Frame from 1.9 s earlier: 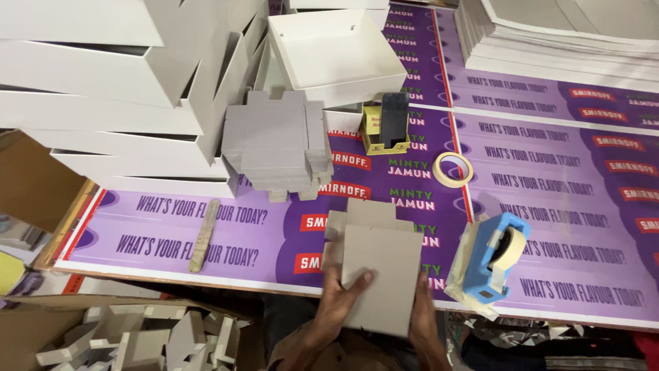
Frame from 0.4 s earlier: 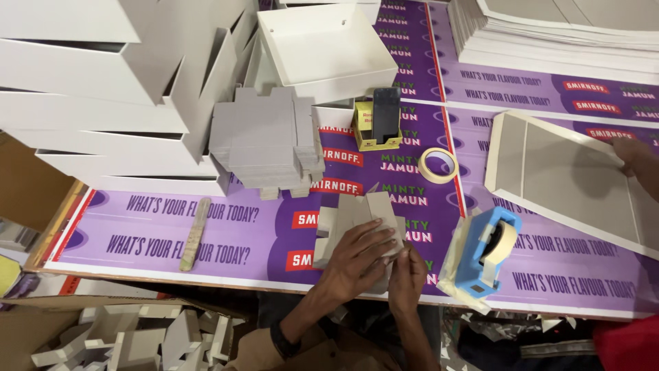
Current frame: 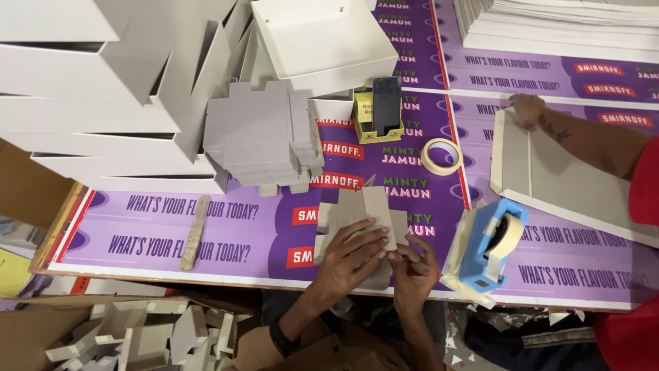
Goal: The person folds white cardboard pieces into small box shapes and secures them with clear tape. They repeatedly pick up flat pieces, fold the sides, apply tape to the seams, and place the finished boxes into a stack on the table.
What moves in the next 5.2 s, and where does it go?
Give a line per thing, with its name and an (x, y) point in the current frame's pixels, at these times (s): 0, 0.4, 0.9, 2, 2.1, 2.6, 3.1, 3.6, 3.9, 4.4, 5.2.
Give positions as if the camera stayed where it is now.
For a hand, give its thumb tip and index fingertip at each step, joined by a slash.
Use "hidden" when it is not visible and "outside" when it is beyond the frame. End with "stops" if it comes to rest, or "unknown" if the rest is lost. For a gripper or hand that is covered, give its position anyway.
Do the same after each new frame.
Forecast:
small piece of tape: hidden hidden hidden hidden hidden (531, 295) (480, 263) (425, 227) (416, 238) (404, 221) (402, 241)
left hand: (384, 258)/(387, 242) (382, 255)/(384, 245) (382, 256)/(382, 254) (380, 254)/(383, 243) (380, 253)/(383, 242) (383, 253)/(385, 245) (381, 260)/(378, 241) (378, 277)/(385, 246) (380, 257)/(387, 240) (380, 251)/(378, 237) (361, 260)/(353, 239)
right hand: (391, 254)/(403, 242) (388, 257)/(398, 246) (393, 266)/(415, 249) (524, 301)/(526, 304) (519, 288)/(537, 276) (488, 298)/(531, 294) (426, 308)/(498, 290) (389, 253)/(426, 229) (390, 253)/(419, 237) (381, 248)/(407, 224) (371, 260)/(405, 228)

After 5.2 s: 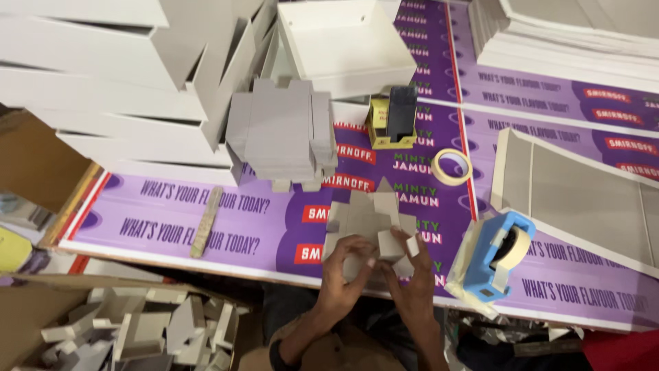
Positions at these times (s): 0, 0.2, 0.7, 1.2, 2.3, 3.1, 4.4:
grey cardboard box blank: (385, 229) (388, 228) (391, 228) (388, 228) (373, 280) (391, 230) (390, 225)
small piece of tape: (413, 245) (413, 246) (389, 266) (391, 247) hidden hidden hidden
left hand: (372, 261)/(366, 239) (382, 256)/(381, 248) (379, 260)/(384, 250) (386, 265)/(391, 240) (378, 278)/(374, 263) (399, 261)/(404, 243) (391, 253)/(393, 242)
right hand: (381, 262)/(418, 232) (385, 262)/(418, 232) (390, 271)/(430, 244) (392, 259)/(419, 235) (397, 291)/(407, 268) (411, 259)/(402, 250) (495, 298)/(494, 305)

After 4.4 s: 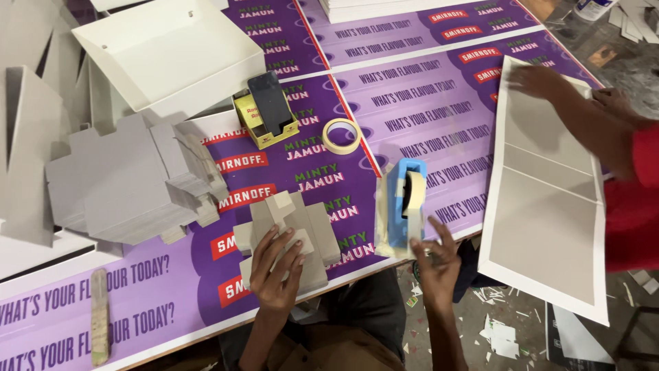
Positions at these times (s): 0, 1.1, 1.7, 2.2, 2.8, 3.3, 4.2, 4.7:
grey cardboard box blank: (288, 227) (288, 228) (289, 228) (297, 224) (276, 231) (285, 239) (277, 238) (279, 233)
small piece of tape: hidden (454, 243) (345, 208) (343, 225) (320, 224) (322, 248) (300, 264) hidden
left hand: (301, 254)/(298, 243) (296, 253)/(299, 242) (312, 276)/(300, 245) (304, 257)/(304, 234) (299, 255)/(276, 243) (282, 272)/(268, 251) (285, 274)/(280, 262) (290, 263)/(288, 243)
right hand: (413, 243)/(415, 250) (414, 264)/(458, 235) (309, 250)/(345, 206) (323, 245)/(342, 225) (305, 261)/(320, 219) (298, 270)/(313, 222) (303, 260)/(330, 215) (305, 260)/(313, 224)

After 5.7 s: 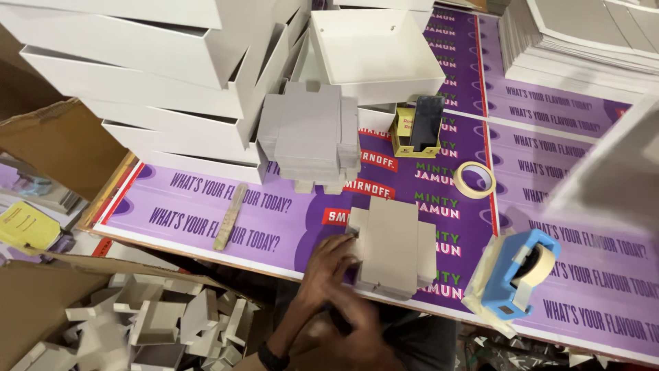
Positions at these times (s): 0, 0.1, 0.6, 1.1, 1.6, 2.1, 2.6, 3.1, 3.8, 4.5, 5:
grey cardboard box blank: (391, 245) (391, 245) (405, 254) (395, 278) (398, 269) (440, 294) (433, 234) (427, 231) (426, 230) (466, 228) (462, 229)
left hand: (352, 258)/(353, 237) (351, 260)/(353, 241) (364, 270)/(346, 225) (374, 266)/(376, 265) (348, 259)/(352, 249) (395, 273)/(395, 251) (417, 268)/(422, 254) (408, 261)/(413, 249) (409, 265)/(411, 252) (403, 265)/(405, 255) (400, 264)/(404, 256)
right hand: (319, 325)/(329, 286) (374, 272)/(394, 248) (428, 269)/(459, 254) (424, 291)/(413, 282) (408, 323)/(414, 314) (456, 318)/(437, 290) (423, 262)/(409, 253) (407, 264)/(413, 257) (406, 268)/(413, 262) (551, 318)/(533, 304) (517, 313)/(515, 317)

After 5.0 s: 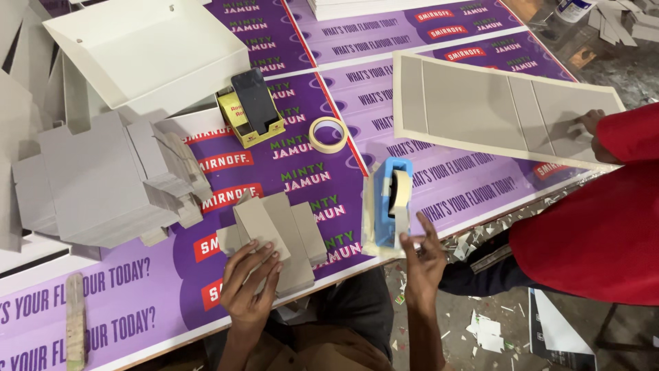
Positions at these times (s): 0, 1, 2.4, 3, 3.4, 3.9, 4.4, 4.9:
grey cardboard box blank: (264, 233) (261, 233) (269, 230) (261, 232) (247, 236) (270, 226) (268, 232) (268, 232)
small piece of tape: hidden (434, 206) (315, 203) (291, 218) (302, 213) (288, 228) (309, 255) (281, 259)
left hand: (279, 264)/(276, 255) (279, 262)/(277, 255) (295, 273)/(286, 239) (271, 257)/(260, 241) (227, 274)/(208, 252) (263, 258)/(252, 244) (273, 263)/(269, 254) (269, 275)/(264, 258)
right hand: (403, 238)/(404, 241) (403, 228)/(436, 210) (292, 258)/(320, 206) (282, 257)/(296, 224) (274, 267)/(299, 221) (286, 265)/(291, 225) (299, 273)/(309, 250) (284, 261)/(314, 216)

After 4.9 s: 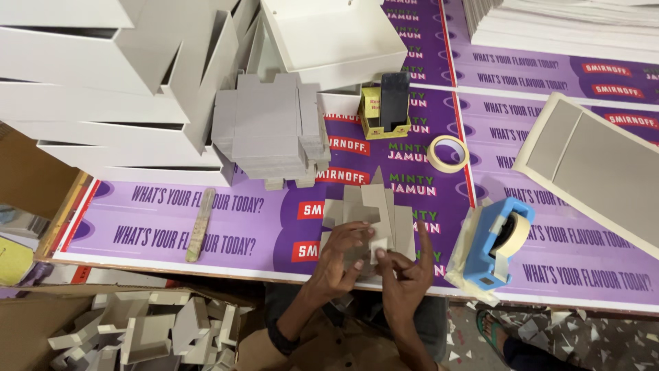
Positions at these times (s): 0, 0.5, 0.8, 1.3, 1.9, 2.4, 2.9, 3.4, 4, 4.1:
grey cardboard box blank: (375, 221) (375, 219) (376, 217) (372, 288) (370, 271) (370, 216) (376, 222) (378, 219) stops
left hand: (365, 257)/(364, 241) (383, 253)/(383, 234) (380, 254)/(384, 241) (361, 295)/(363, 247) (366, 270)/(363, 250) (387, 263)/(388, 234) (378, 254)/(387, 232) (384, 251)/(390, 236) (383, 250)/(387, 238) (378, 247)/(387, 235)
right hand: (379, 252)/(421, 223) (375, 251)/(400, 224) (371, 260)/(398, 231) (401, 292)/(412, 259) (399, 281)/(418, 246) (394, 241)/(377, 242) (388, 255)/(391, 239) (390, 243)/(382, 244) (391, 249)/(398, 242) (393, 250)/(401, 244)

